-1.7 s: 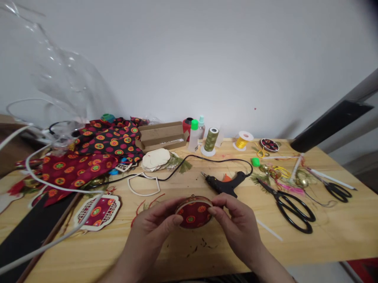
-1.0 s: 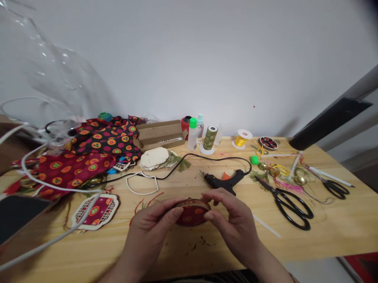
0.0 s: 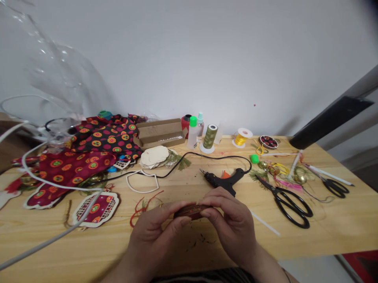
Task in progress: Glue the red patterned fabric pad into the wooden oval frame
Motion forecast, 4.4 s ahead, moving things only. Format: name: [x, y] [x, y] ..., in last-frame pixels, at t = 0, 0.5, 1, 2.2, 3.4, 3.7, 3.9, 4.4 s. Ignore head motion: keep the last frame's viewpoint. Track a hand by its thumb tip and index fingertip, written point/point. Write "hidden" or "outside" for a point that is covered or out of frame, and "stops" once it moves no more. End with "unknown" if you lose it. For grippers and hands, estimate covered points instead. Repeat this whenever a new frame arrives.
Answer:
wooden oval frame with red patterned fabric pad: [191, 212] [193, 215] [194, 216] [188, 211] [195, 215] [195, 216] [197, 215] [200, 214]
left hand: [188, 217]/[193, 202] [190, 217]/[201, 205] [190, 216]/[200, 208] [180, 196]/[183, 193] [191, 216]/[202, 208] [193, 216]/[205, 208] [185, 213]/[193, 201] [153, 191]/[152, 192]
right hand: [205, 209]/[199, 209] [203, 211]/[198, 211] [203, 211]/[197, 212] [204, 204]/[200, 210] [201, 208]/[199, 208] [201, 207]/[200, 211] [206, 204]/[204, 207] [211, 201]/[210, 203]

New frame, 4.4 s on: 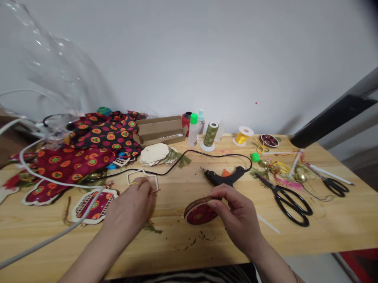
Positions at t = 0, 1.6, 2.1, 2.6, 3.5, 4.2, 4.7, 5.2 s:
wooden oval frame with red patterned fabric pad: [201, 211] [199, 215] [200, 214] [199, 212] [200, 220] [199, 216] [196, 208] [198, 215]
red string: hidden [132, 160] [137, 174] stops
pale fan-shaped wooden frame: [143, 180] [135, 159] stops
bunch of olive green threads: [151, 226] [151, 226] [151, 226] [150, 188] stops
left hand: [153, 189]/[152, 190] [128, 168]/[131, 160] unknown
right hand: [211, 199]/[210, 201] [209, 204]/[209, 206] [211, 203]/[210, 204] [210, 201]/[210, 203] [211, 205]/[211, 207] [202, 198]/[203, 202] [205, 204]/[203, 198] [205, 206]/[202, 209]

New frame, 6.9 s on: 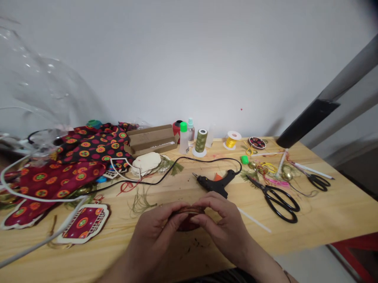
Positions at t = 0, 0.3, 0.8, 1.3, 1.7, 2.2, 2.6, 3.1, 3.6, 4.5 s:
wooden oval frame with red patterned fabric pad: [188, 218] [187, 215] [188, 219] [182, 215] [183, 214] [186, 222] [189, 221] [177, 213] [169, 212] [174, 221]
large black scissors: [272, 196] [272, 196] [272, 196] [272, 196] [272, 196] [272, 196] [272, 196] [273, 195] [257, 203] [211, 225]
left hand: [185, 213]/[196, 206] [178, 207]/[183, 202] [187, 215]/[194, 209] [175, 201]/[177, 197] [174, 203]/[176, 198] [183, 212]/[188, 205] [184, 214]/[185, 199] [169, 201]/[171, 195] [161, 199]/[164, 194] [170, 206]/[174, 203]
right hand: [195, 217]/[193, 209] [196, 212]/[194, 208] [197, 214]/[194, 216] [196, 212]/[192, 207] [197, 209]/[196, 211] [193, 210]/[193, 213] [197, 208]/[197, 213] [264, 193]/[259, 188] unknown

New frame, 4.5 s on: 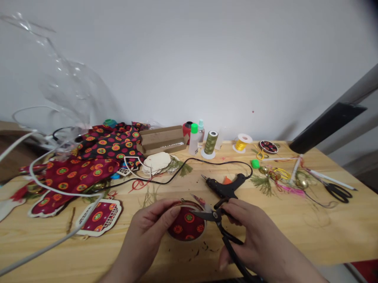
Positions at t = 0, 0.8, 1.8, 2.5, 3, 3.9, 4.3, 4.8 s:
wooden oval frame with red patterned fabric pad: [186, 222] [187, 221] [186, 221] [181, 212] [185, 209] [190, 221] [185, 221] [184, 222]
large black scissors: [224, 230] [230, 221] [225, 228] [240, 206] [224, 206] [216, 219] [229, 216] [222, 232]
left hand: [182, 206]/[186, 204] [181, 206]/[184, 202] [183, 204]/[187, 202] [176, 196]/[178, 192] [178, 195]/[181, 193] [196, 216]/[201, 201] [187, 209]/[191, 209] [188, 210]/[193, 206]
right hand: [217, 255]/[219, 227] [216, 229]/[231, 231] [211, 242]/[226, 232] [218, 218]/[228, 220] [198, 214]/[211, 214] [204, 222]/[212, 224] [206, 233]/[218, 218] [211, 254]/[223, 235]

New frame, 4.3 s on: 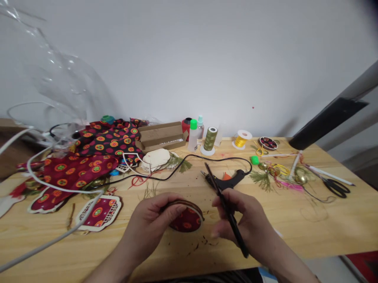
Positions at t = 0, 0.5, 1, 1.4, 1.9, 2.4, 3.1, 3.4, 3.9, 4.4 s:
wooden oval frame with red patterned fabric pad: [184, 216] [183, 217] [184, 219] [185, 218] [185, 212] [186, 218] [184, 214] [181, 214] [177, 214] [177, 214]
large black scissors: [227, 211] [221, 226] [224, 225] [223, 220] [230, 208] [220, 206] [225, 202] [223, 204] [226, 217] [219, 224]
left hand: [186, 204]/[190, 204] [187, 205]/[191, 201] [187, 209]/[190, 201] [187, 206]/[192, 203] [184, 198]/[187, 199] [185, 203]/[189, 204] [178, 201]/[180, 189] [183, 203]/[183, 198] [178, 200]/[179, 196] [181, 200]/[183, 196]
right hand: [204, 228]/[217, 213] [209, 248]/[222, 230] [210, 254]/[222, 228] [213, 235]/[224, 224] [206, 222]/[219, 214] [198, 212]/[207, 211] [200, 209]/[211, 208] [198, 211]/[208, 210] [201, 231]/[213, 212] [207, 242]/[225, 229]

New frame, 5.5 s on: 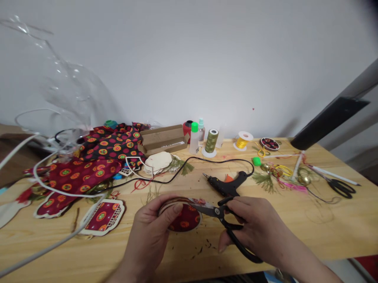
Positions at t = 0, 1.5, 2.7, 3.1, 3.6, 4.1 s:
wooden oval frame with red patterned fabric pad: [181, 215] [186, 218] [187, 219] [187, 219] [189, 221] [191, 218]
large black scissors: [227, 219] [228, 216] [231, 218] [231, 217] [237, 203] [229, 207]
left hand: [186, 201]/[185, 198] [190, 206]/[187, 200] [195, 211]/[193, 205] [195, 211]/[193, 206] [198, 206]/[200, 206] [196, 201]/[200, 197]
right hand: [217, 234]/[233, 226] [220, 236]/[233, 217] [225, 239]/[234, 217] [223, 234]/[236, 216] [223, 207]/[244, 213] [221, 207]/[235, 209]

